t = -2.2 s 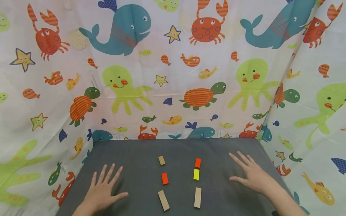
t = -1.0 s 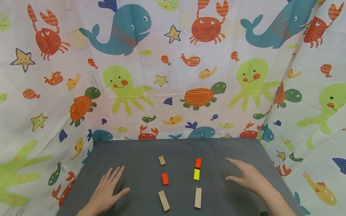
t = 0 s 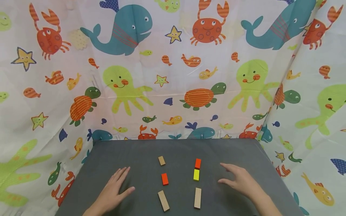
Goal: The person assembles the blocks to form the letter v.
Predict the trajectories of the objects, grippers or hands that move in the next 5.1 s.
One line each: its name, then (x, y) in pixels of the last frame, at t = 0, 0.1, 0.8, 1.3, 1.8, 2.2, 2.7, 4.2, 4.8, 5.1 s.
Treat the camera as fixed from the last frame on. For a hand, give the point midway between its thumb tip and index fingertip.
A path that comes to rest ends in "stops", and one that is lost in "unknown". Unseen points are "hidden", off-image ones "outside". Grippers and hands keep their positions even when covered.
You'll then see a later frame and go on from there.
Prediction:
long plain wooden block: (163, 200) (163, 200) (163, 200) (163, 200) (163, 200) (163, 200) (163, 200) (163, 200) (166, 199) (170, 197)
left hand: (135, 175) (135, 175) (141, 177) (145, 176) (149, 180) (151, 182) (156, 185) (165, 196) (169, 198) (173, 196)
right hand: (219, 172) (219, 172) (214, 176) (210, 177) (206, 179) (204, 181) (201, 184) (198, 194) (198, 197) (198, 197)

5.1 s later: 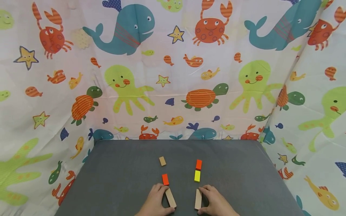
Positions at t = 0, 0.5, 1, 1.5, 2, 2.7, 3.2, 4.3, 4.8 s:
long plain wooden block: (198, 199) (198, 199) (198, 198) (196, 197) (190, 193) (187, 195) stops
right hand: (199, 199) (199, 199) (198, 199) (197, 196) (191, 193) (188, 195) (188, 195) (198, 179) (200, 176)

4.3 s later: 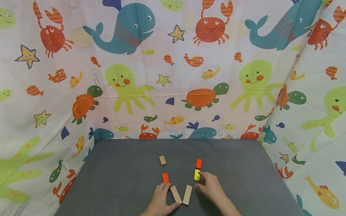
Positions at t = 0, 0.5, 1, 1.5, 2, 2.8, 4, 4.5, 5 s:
yellow block: (197, 175) (197, 175) (197, 174) (197, 175) (197, 175) (194, 176) (192, 179) stops

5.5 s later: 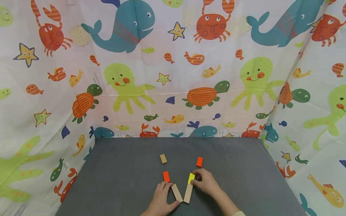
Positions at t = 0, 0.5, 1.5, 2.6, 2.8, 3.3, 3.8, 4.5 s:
right hand: (192, 177) (194, 172) (199, 164) (201, 161) (201, 161) (201, 162) (201, 162) (197, 164)

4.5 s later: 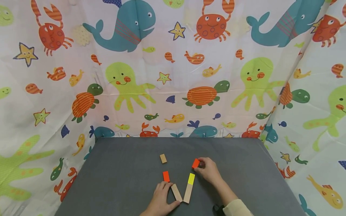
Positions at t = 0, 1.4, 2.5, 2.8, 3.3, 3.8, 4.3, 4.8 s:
left hand: (179, 192) (179, 192) (179, 191) (178, 189) (171, 177) (167, 173) stops
right hand: (197, 164) (195, 168) stops

